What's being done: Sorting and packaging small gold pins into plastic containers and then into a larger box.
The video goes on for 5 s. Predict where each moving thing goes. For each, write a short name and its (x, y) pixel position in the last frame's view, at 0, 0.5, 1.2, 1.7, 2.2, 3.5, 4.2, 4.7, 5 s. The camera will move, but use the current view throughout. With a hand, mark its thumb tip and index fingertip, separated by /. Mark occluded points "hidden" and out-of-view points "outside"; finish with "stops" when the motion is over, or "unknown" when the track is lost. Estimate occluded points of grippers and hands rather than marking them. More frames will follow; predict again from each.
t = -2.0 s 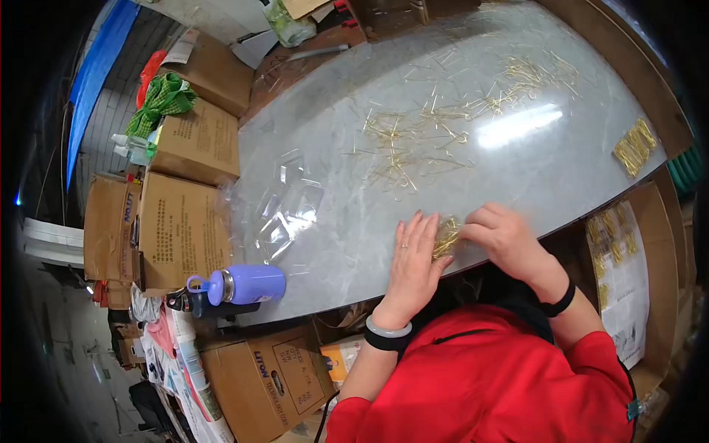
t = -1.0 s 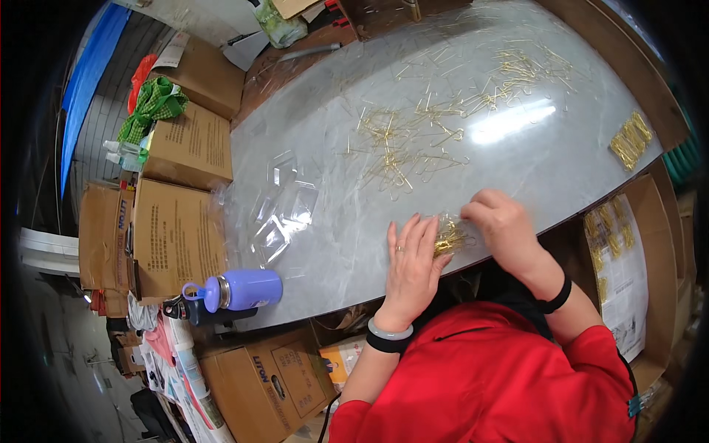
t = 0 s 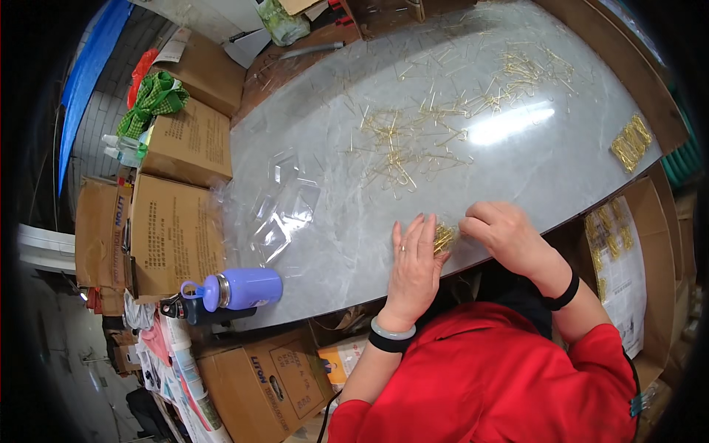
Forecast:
bunch of gold pins: (443, 237) (434, 241) (430, 256) (429, 249) (428, 245) (427, 247) (429, 241) (428, 244) (426, 248)
clear plastic container: (300, 202) (300, 202) (300, 202) (300, 202) (300, 202) (300, 202) (304, 206) (395, 235) (397, 256)
left hand: (444, 252)/(432, 216) (439, 252)/(422, 214) (448, 258)/(410, 211) (451, 265)/(405, 209) (432, 264)/(419, 229) (426, 263)/(421, 231) (309, 219)/(302, 221) (397, 240)/(359, 227) (399, 259)/(382, 251)
right hand: (474, 235)/(470, 227) (448, 239)/(434, 216) (442, 258)/(434, 236) (441, 255)/(437, 233) (442, 255)/(425, 223) (456, 247)/(431, 226) (459, 238)/(432, 222) (456, 244)/(433, 226) (455, 251)/(431, 226)

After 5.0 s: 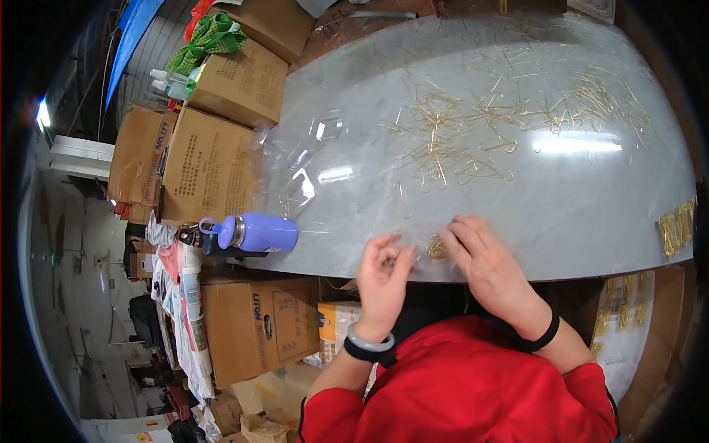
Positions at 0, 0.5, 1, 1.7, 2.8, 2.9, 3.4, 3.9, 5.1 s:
bunch of gold pins: (438, 249) (437, 251) (441, 264) (463, 207) (469, 240) (465, 252) (463, 233) (465, 224) (482, 243)
clear plastic container: (403, 250) (437, 318) (437, 302) (459, 233) (456, 236) (456, 240) (454, 236) (464, 242) (472, 251)
left hand: (409, 251)/(396, 237) (421, 324)/(416, 322) (436, 299)/(441, 272) (464, 232)/(474, 193) (460, 280)/(449, 222) (456, 291)/(446, 233) (461, 272)/(445, 211) (467, 244)/(450, 211) (473, 260)/(471, 238)
right hand: (464, 261)/(449, 230) (463, 262)/(446, 234) (469, 268)/(445, 248) (485, 216)/(475, 193) (483, 266)/(487, 211) (477, 284)/(480, 223) (489, 236)/(497, 194) (497, 223)/(504, 222) (488, 211)/(492, 203)

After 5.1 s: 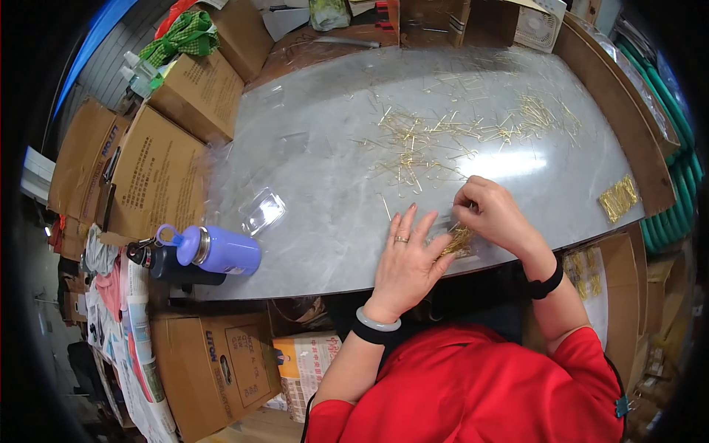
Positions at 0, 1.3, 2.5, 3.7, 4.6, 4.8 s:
bunch of gold pins: (458, 239) (447, 246) (429, 258) (448, 240) (453, 236) (448, 246)
left hand: (451, 256)/(446, 237) (451, 259)/(435, 224) (453, 264)/(421, 216) (454, 263)/(433, 221) (449, 260)/(445, 228) (442, 271)/(439, 239)
right hand: (459, 210)/(461, 203) (464, 250)/(466, 230) (430, 250)/(420, 242) (468, 251)/(475, 240) (416, 200)/(406, 174) (390, 212)/(374, 175)

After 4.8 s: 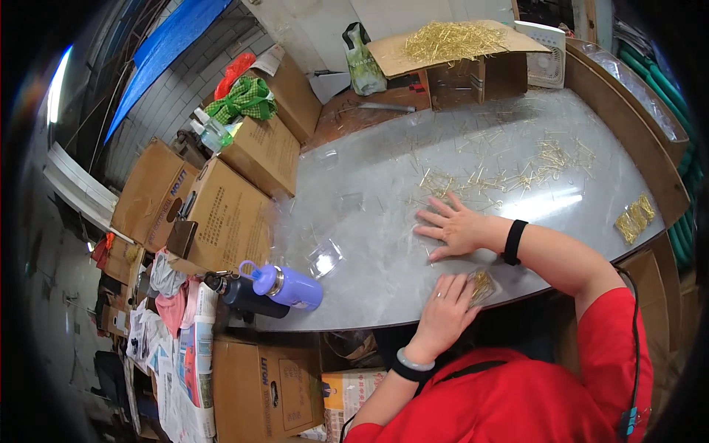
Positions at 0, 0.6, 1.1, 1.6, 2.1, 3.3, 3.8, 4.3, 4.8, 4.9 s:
bunch of gold pins: (480, 285) (420, 259) stops
clear plastic container: (482, 286) (419, 260) stops
bunch of gold pins: (441, 210) (491, 240) (481, 232) (482, 247) (486, 254) (487, 272) (477, 270) (486, 267) (475, 274) (472, 273)
left hand: (476, 307)/(472, 280) (443, 329)/(457, 327) (493, 419)/(500, 383) (475, 312)/(464, 280) (484, 290)/(465, 260) (482, 290)/(476, 258) (485, 286)/(458, 248) (492, 294)/(474, 255) (475, 289)/(459, 250) (466, 292)/(450, 258)
right hand: (432, 260)/(418, 229) (500, 290)/(495, 255) (497, 272)/(489, 253) (497, 292)/(495, 261) (513, 274)/(504, 258) (498, 265)/(497, 253) (476, 261)/(473, 244) (501, 283)/(495, 269) (483, 298)/(474, 262) (484, 298)/(476, 263)

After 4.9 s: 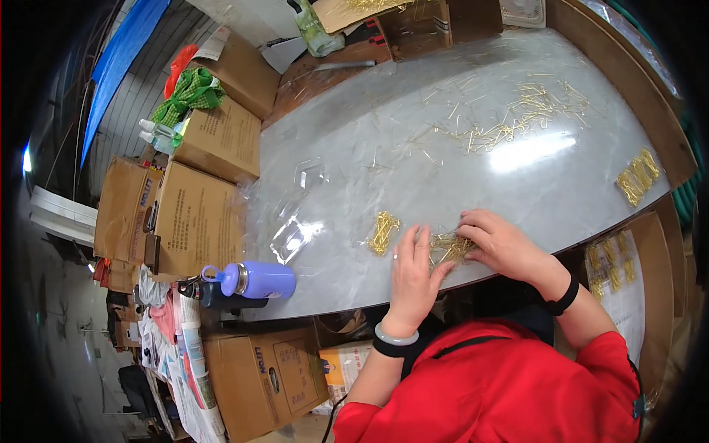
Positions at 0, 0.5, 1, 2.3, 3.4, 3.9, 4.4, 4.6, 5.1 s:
bunch of gold pins: (448, 247) (443, 248) (445, 251) (468, 249) (468, 249) (455, 248) (452, 245) (458, 247) (475, 244)
left hand: (447, 263)/(424, 227) (430, 256)/(431, 236) (427, 264)/(424, 246) (469, 266)/(460, 234) (456, 263)/(451, 221) (450, 274)/(435, 243) (449, 270)/(449, 262) (460, 277)/(457, 259) (466, 266)/(463, 223)
right hand: (468, 269)/(456, 229) (465, 273)/(451, 241) (464, 274)/(452, 239) (483, 270)/(480, 239) (475, 266)/(464, 225) (482, 257)/(464, 235) (480, 255)/(459, 236) (483, 254)/(463, 235) (503, 256)/(485, 219)

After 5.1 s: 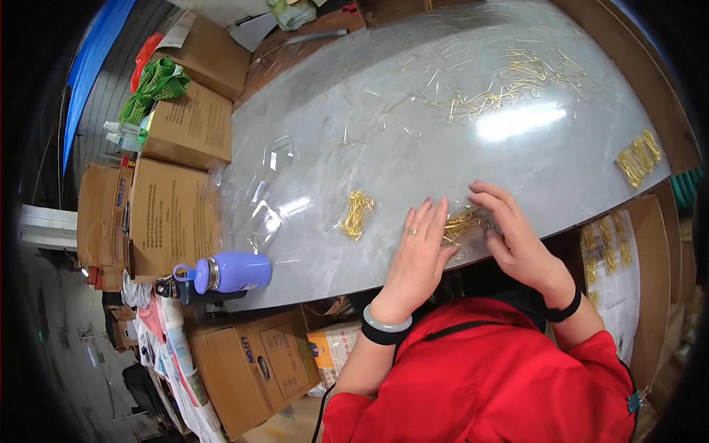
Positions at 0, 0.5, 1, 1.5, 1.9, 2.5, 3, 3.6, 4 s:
bunch of gold pins: (461, 225) (461, 230) (466, 231) (464, 230) (464, 227) (463, 229) (462, 230) (444, 243) (439, 235)
left hand: (451, 247)/(446, 201) (448, 246)/(449, 213) (460, 250)/(455, 210) (454, 246)/(453, 211) (455, 247)/(452, 210) (453, 245)/(452, 211) (449, 245)/(450, 211) (446, 257)/(435, 208) (438, 251)/(427, 228)
right hand: (492, 237)/(471, 197) (466, 253)/(462, 201) (481, 243)/(469, 209) (478, 222)/(454, 196) (486, 220)/(478, 211) (480, 225)/(467, 204) (474, 237)/(465, 205) (461, 252)/(447, 224) (458, 256)/(447, 227)

